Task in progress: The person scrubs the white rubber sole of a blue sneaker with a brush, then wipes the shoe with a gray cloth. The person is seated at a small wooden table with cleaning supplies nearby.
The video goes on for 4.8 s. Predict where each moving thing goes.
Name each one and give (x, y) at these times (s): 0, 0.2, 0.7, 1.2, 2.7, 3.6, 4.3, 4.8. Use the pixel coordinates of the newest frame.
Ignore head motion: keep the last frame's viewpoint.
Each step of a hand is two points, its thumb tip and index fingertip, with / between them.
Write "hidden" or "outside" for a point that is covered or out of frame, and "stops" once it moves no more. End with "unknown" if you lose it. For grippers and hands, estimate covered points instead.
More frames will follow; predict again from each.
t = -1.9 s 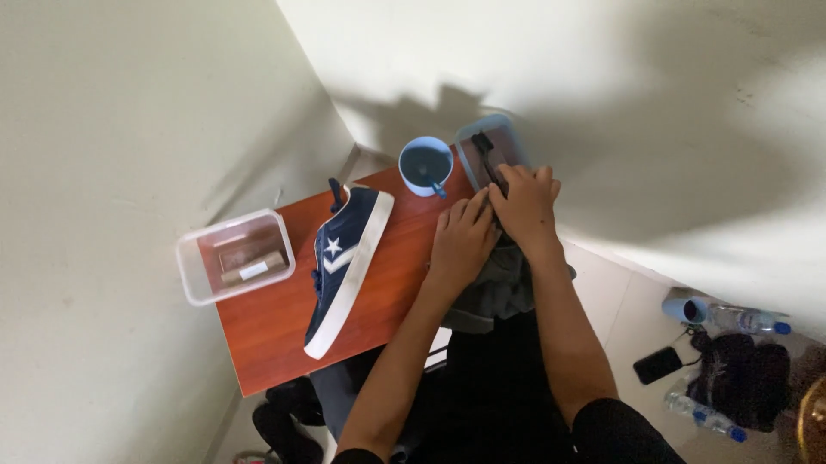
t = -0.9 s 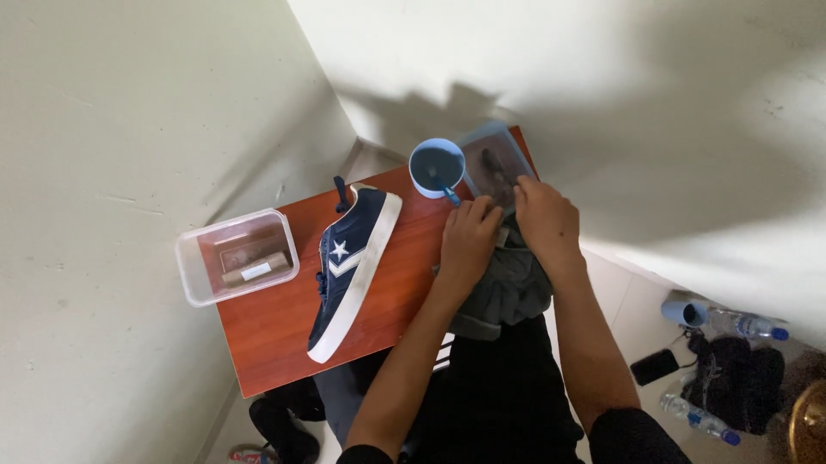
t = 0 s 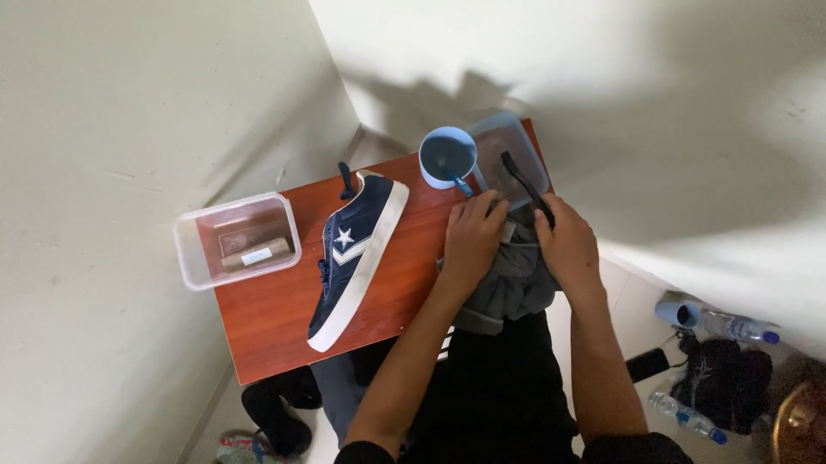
black cleaning brush: (528, 188) (535, 189) (534, 200) hidden (359, 307) (382, 297) (367, 329) (384, 308)
translucent blue plastic container: (506, 159) (507, 160) (503, 158) (491, 177) stops
left hand: (501, 209)/(504, 205) (500, 211)/(503, 204) (507, 221)/(506, 200) (375, 328)/(380, 312) (353, 322)/(332, 304) stops
right hand: (539, 208)/(543, 198) (543, 209)/(547, 198) (530, 215)/(545, 202) (482, 253)/(478, 253) (355, 300)/(386, 292) (378, 285)/(414, 286) (356, 327)/(382, 312) (376, 306)/(402, 293)

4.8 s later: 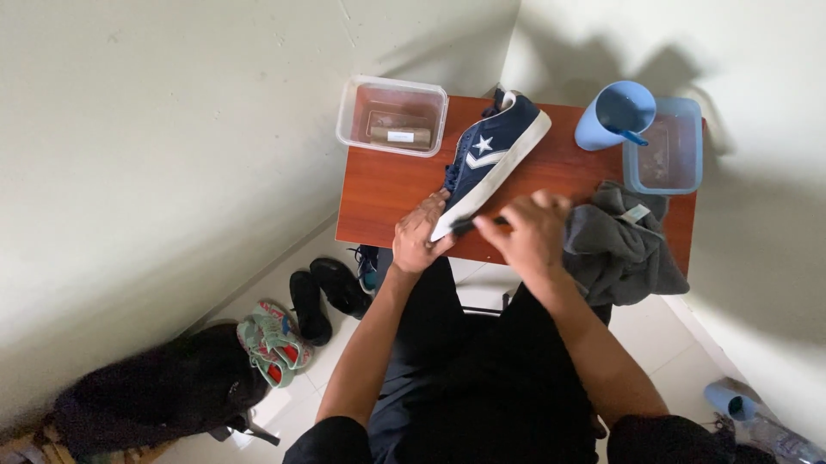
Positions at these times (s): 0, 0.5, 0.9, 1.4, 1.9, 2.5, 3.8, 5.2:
black cleaning brush: (492, 222) (521, 205) (525, 211) (501, 225) (471, 237) (506, 221) (522, 210) (487, 227)
right hand: (477, 222)/(505, 222) (507, 204)/(537, 223) (516, 202)/(546, 228) (487, 226)/(518, 230) (457, 238)/(487, 238) (494, 221)/(521, 224) (512, 207)/(537, 221) (479, 216)/(492, 246)

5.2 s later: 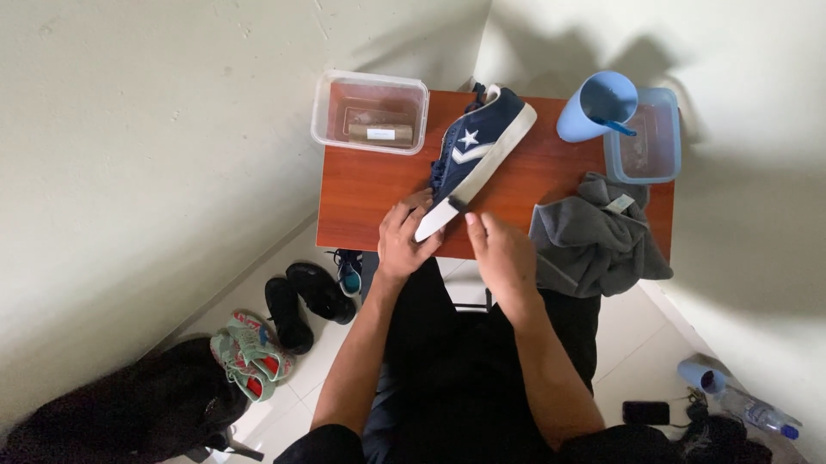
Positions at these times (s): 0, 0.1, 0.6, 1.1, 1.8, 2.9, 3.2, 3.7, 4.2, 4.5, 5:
black cleaning brush: (478, 224) (469, 229) (494, 217) (474, 228) (479, 233) (476, 232) (479, 229) (463, 246) (507, 212) (471, 237) (509, 216)
left hand: (444, 223)/(434, 200) (444, 223)/(435, 201) (447, 225)/(436, 205) (446, 226)/(435, 204) (449, 232)/(440, 207) (447, 227)/(437, 204) (448, 228)/(439, 206) (447, 237)/(437, 205) (449, 234)/(442, 208) (446, 229)/(438, 206) (458, 246)/(454, 219)
right hand: (469, 213)/(483, 243) (458, 221)/(476, 246) (486, 208)/(500, 230) (464, 221)/(484, 246) (471, 219)/(487, 244) (463, 227)/(474, 243) (468, 225)/(485, 242) (448, 242)/(463, 264) (495, 208)/(508, 216) (457, 233)/(473, 252) (503, 204)/(512, 223)

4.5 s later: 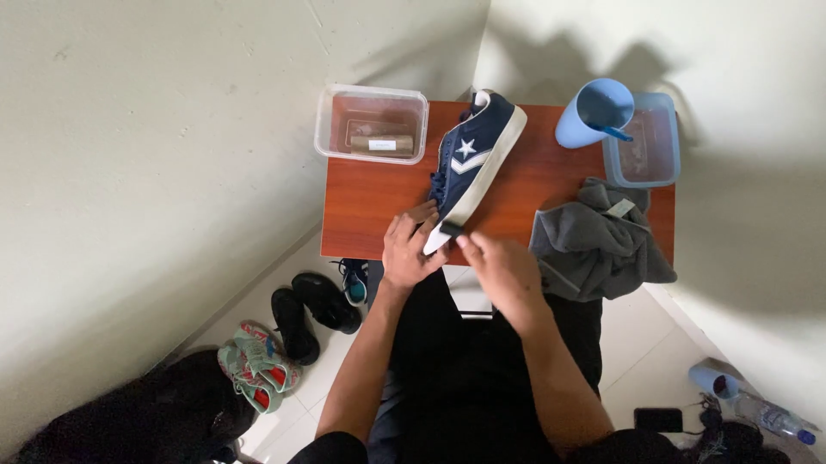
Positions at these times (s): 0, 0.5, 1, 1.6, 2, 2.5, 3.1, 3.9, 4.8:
black cleaning brush: (474, 244) (511, 222) (461, 258) (466, 253) (496, 221) (474, 239) (458, 257) (495, 227) (468, 247)
left hand: (449, 237)/(440, 214) (460, 253)/(456, 226) (454, 247)/(449, 220) (451, 244)/(443, 216) (449, 239)/(444, 214) (449, 239)/(444, 214) (455, 249)/(445, 214) (451, 238)/(444, 213) (447, 239)/(440, 214)
right hand: (459, 241)/(476, 259) (505, 211)/(514, 229) (446, 256)/(467, 271) (451, 250)/(469, 266) (486, 214)/(501, 234) (463, 235)/(475, 248) (444, 251)/(464, 269) (485, 220)/(501, 241) (454, 243)/(483, 263)

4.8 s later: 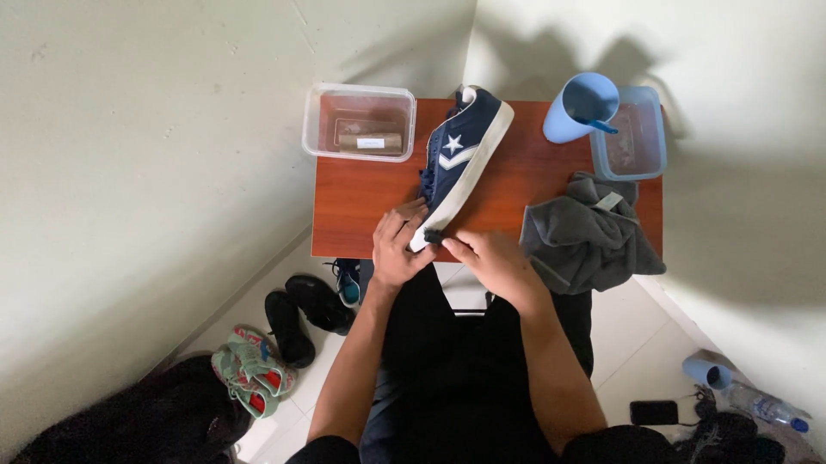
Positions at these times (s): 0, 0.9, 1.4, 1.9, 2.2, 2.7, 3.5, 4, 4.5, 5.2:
black cleaning brush: (458, 244) (489, 213) (473, 227) (462, 248) (483, 226) (458, 242) (483, 220) (466, 233) (442, 261) (456, 248)
right hand: (443, 240)/(473, 259) (478, 204)/(496, 235) (463, 221)/(482, 241) (446, 239)/(468, 260) (473, 215)/(488, 236) (446, 231)/(458, 243) (470, 216)/(486, 229) (453, 230)/(479, 249) (427, 255)/(454, 273) (442, 242)/(464, 258)

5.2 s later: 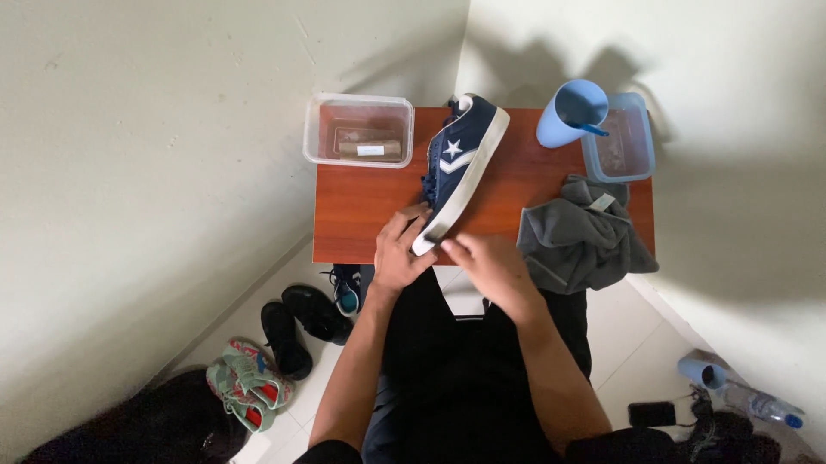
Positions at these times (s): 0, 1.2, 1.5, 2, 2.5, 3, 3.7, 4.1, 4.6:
black cleaning brush: (457, 250) (456, 257) (481, 223) (458, 245) (466, 241) (474, 228) (471, 241) (474, 236) (486, 220)
right hand: (443, 244)/(464, 260) (440, 254)/(466, 269) (470, 218)/(484, 226) (447, 240)/(460, 247) (452, 237)/(464, 249) (462, 223)/(473, 228) (461, 232)/(473, 248) (459, 228)/(470, 243) (477, 212)/(487, 223)

